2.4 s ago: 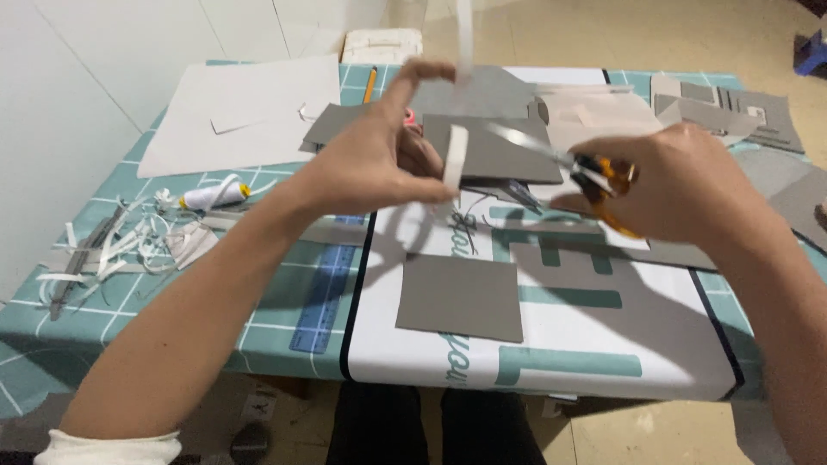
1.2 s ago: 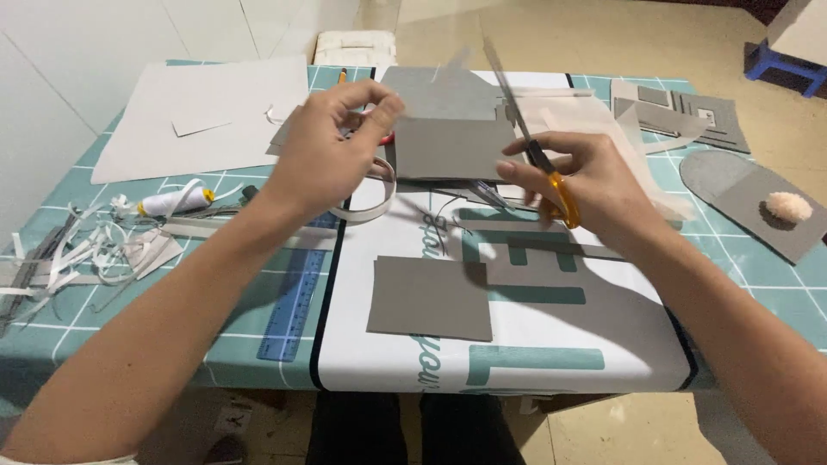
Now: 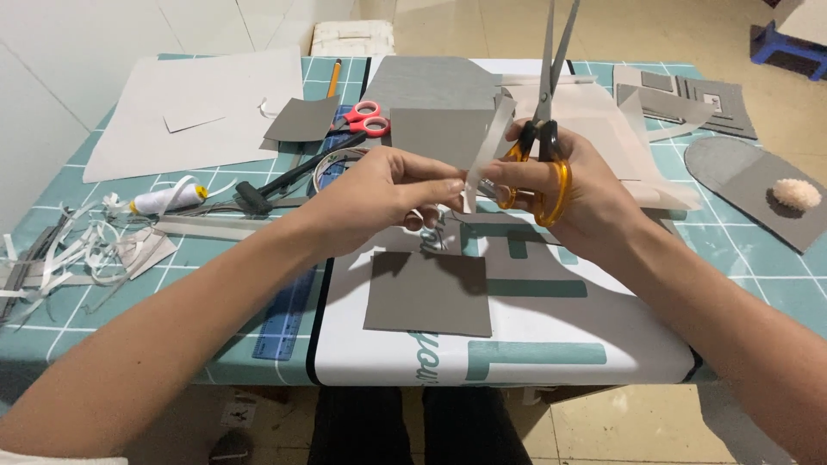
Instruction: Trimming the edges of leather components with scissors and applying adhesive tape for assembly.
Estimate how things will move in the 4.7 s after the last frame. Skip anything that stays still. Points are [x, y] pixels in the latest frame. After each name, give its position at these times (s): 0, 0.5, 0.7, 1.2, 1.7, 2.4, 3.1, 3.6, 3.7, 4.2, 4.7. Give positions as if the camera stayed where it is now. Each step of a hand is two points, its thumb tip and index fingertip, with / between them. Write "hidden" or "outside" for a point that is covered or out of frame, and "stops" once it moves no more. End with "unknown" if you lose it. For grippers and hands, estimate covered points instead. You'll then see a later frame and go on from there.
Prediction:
orange-handled scissors: [543, 129] [537, 132] [540, 131] [537, 130] [503, 179] [479, 199] [476, 198] [478, 200] [479, 200] [480, 201] [489, 203]
strip of white tape: [488, 149] [466, 153] [465, 153] [460, 157] [418, 99] [410, 93] [407, 88] [409, 86] [410, 84] [415, 90] [445, 128]
left hand: [464, 189]/[484, 191] [449, 162]/[440, 163] [456, 167]/[454, 165] [459, 169]/[454, 173] [419, 115]/[422, 114] [408, 109]/[414, 101] [406, 103]/[413, 95] [409, 102]/[415, 97] [409, 99]/[417, 97] [410, 98]/[417, 102] [441, 140]/[443, 132]
right hand: [486, 167]/[506, 139] [483, 181]/[493, 145] [486, 182]/[497, 146] [502, 170]/[500, 144] [464, 203]/[461, 186] [441, 226]/[451, 204] [445, 223]/[458, 210] [441, 225]/[460, 216] [444, 218]/[460, 218] [448, 230]/[455, 215] [453, 222]/[461, 208]

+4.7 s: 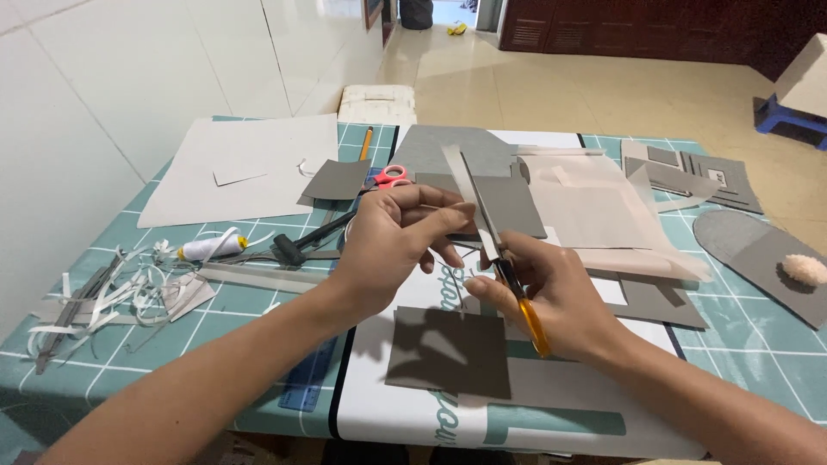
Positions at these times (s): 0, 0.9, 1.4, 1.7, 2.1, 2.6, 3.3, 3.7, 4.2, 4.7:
orange-handled scissors: [508, 269] [507, 269] [505, 265] [507, 267] [505, 268] [506, 270] [501, 266] [501, 265] [502, 267] [526, 241]
strip of white tape: [470, 201] [471, 205] [475, 206] [475, 206] [470, 216] [467, 211] [468, 218] [468, 217] [470, 214] [388, 91]
left hand: [467, 213]/[468, 204] [467, 216]/[469, 205] [434, 173]/[469, 207] [455, 191]/[453, 183] [445, 185]/[451, 184] [454, 191]/[456, 190] [456, 200]/[461, 191] [457, 198]/[460, 193] [458, 195]/[459, 193] [410, 152]/[383, 93]
right hand: [474, 285]/[481, 271] [471, 281]/[488, 278] [469, 281]/[487, 282] [470, 283]/[488, 282] [465, 282]/[479, 279] [468, 287]/[479, 285] [464, 284]/[485, 283] [468, 285]/[491, 282] [473, 284]/[491, 275] [500, 252]/[530, 233]

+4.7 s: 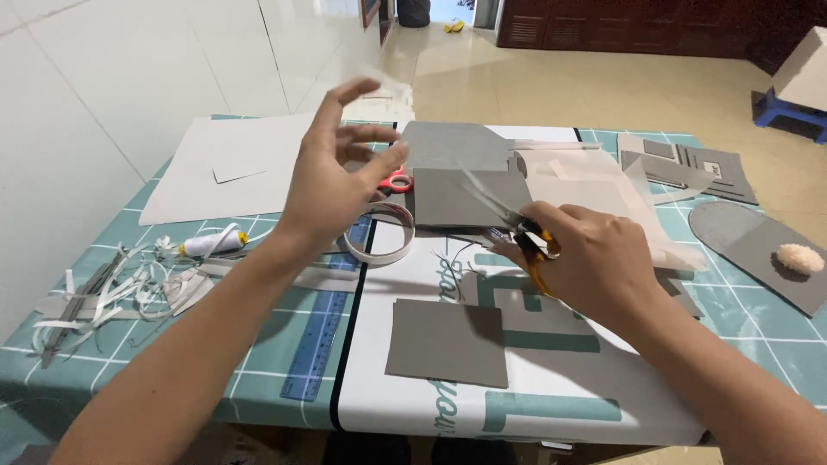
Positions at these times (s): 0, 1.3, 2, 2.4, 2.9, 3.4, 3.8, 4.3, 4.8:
orange-handled scissors: [523, 232] [516, 252] [497, 264] stops
strip of white tape: [385, 85] [392, 94] [409, 119] [418, 132] [451, 154] [454, 152] [469, 159] [465, 175] [459, 175]
narrow strip of white tape: hidden [449, 150] [452, 143] [466, 203] [465, 249] [503, 283] [497, 329] [459, 357] [448, 355]
left hand: [408, 145]/[380, 87] [399, 154]/[378, 104] [392, 140]/[364, 92] [425, 179]/[411, 128] [438, 229]/[448, 153] [453, 252]/[451, 149] [441, 310]/[464, 168] [423, 331]/[463, 181] [425, 331]/[460, 181]
right hand: [498, 244]/[527, 224] [547, 245]/[565, 272] [485, 344]/[448, 321] [515, 250]/[506, 229] [464, 267]/[473, 234] [471, 262]/[489, 295] [457, 314]/[470, 338] [416, 350]/[432, 371] [410, 350]/[443, 367]

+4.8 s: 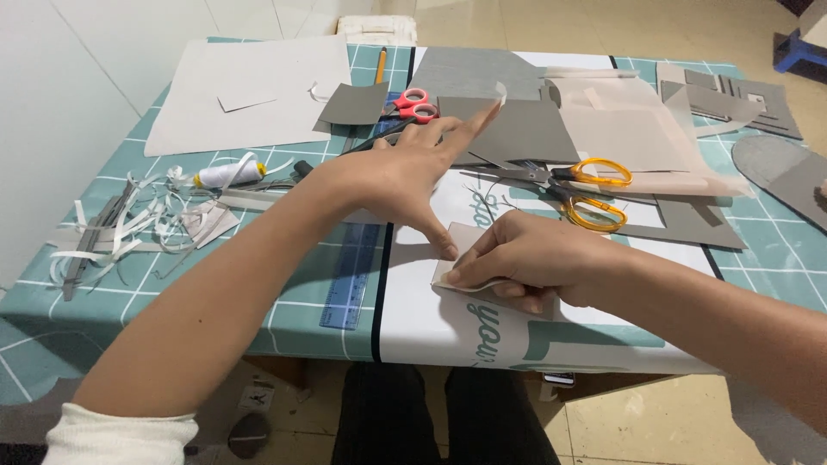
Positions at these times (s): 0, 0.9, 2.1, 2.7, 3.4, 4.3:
strip of white tape: [500, 93] [509, 108] [504, 138] [511, 134] [511, 137] [525, 132]
left hand: [457, 265]/[498, 102] [443, 279]/[503, 112] [434, 288]/[505, 137] [435, 290]/[509, 135] [434, 291]/[511, 136] [455, 289]/[523, 131]
right hand: [444, 282]/[481, 297] [445, 281]/[459, 298] [444, 281]/[458, 304] [490, 298]/[533, 318] [490, 300]/[519, 318] [494, 303]/[525, 316]

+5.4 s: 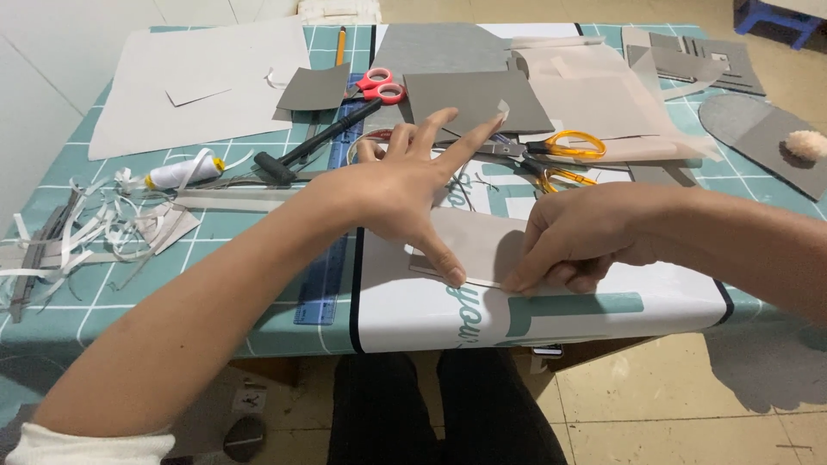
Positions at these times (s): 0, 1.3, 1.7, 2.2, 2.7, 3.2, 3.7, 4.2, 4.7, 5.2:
orange-handled scissors: [532, 155] [532, 155] [532, 155] [532, 155] [532, 155] [530, 153] [529, 159] [513, 80] [491, 109] [481, 130]
strip of white tape: [503, 111] [494, 71] [466, 73] [461, 73] [482, 105] [473, 144] [460, 121] outside [405, 34] [407, 29]
left hand: [464, 289]/[502, 118] [472, 253]/[491, 77] [437, 254]/[462, 78] [438, 252]/[458, 77] [456, 183]/[481, 102] [476, 126]/[474, 139] [462, 123]/[463, 108] [382, 6]/outside [396, 12]/[401, 20] [384, 10]/[389, 9]
right hand: [504, 289]/[535, 294] [516, 329]/[469, 256] [476, 390]/[445, 270] [444, 381]/[416, 260] [496, 249]/[463, 206] [558, 189]/[540, 154] [575, 190]/[549, 132] [520, 132]/[506, 77] [490, 132]/[476, 107] [489, 159]/[455, 129]

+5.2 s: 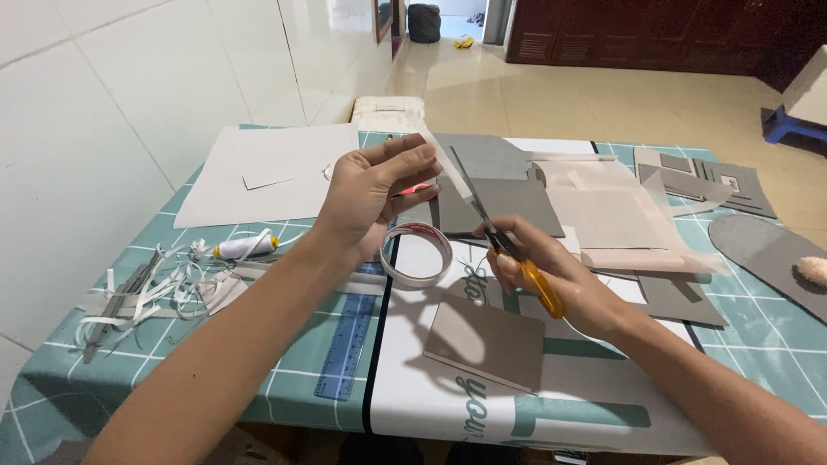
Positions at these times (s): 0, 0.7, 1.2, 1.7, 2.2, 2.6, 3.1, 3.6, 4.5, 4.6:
strip of white tape: [442, 158] [439, 157] [438, 158] [432, 154] [423, 144] [423, 144] [420, 138] [419, 143] [452, 173] [452, 172]
left hand: [425, 145]/[430, 142] [424, 143]/[424, 136] [423, 144]/[421, 137] [422, 142]/[422, 136] [415, 131]/[415, 128] [413, 132]/[415, 127] [405, 119]/[409, 121] [403, 124]/[407, 126] [443, 157]/[449, 159] [447, 162]/[450, 162]
right hand: [504, 267]/[477, 234] [503, 283]/[472, 231] [500, 287]/[469, 232] [491, 279]/[475, 228] [483, 281]/[477, 227] [485, 279]/[481, 230] stops

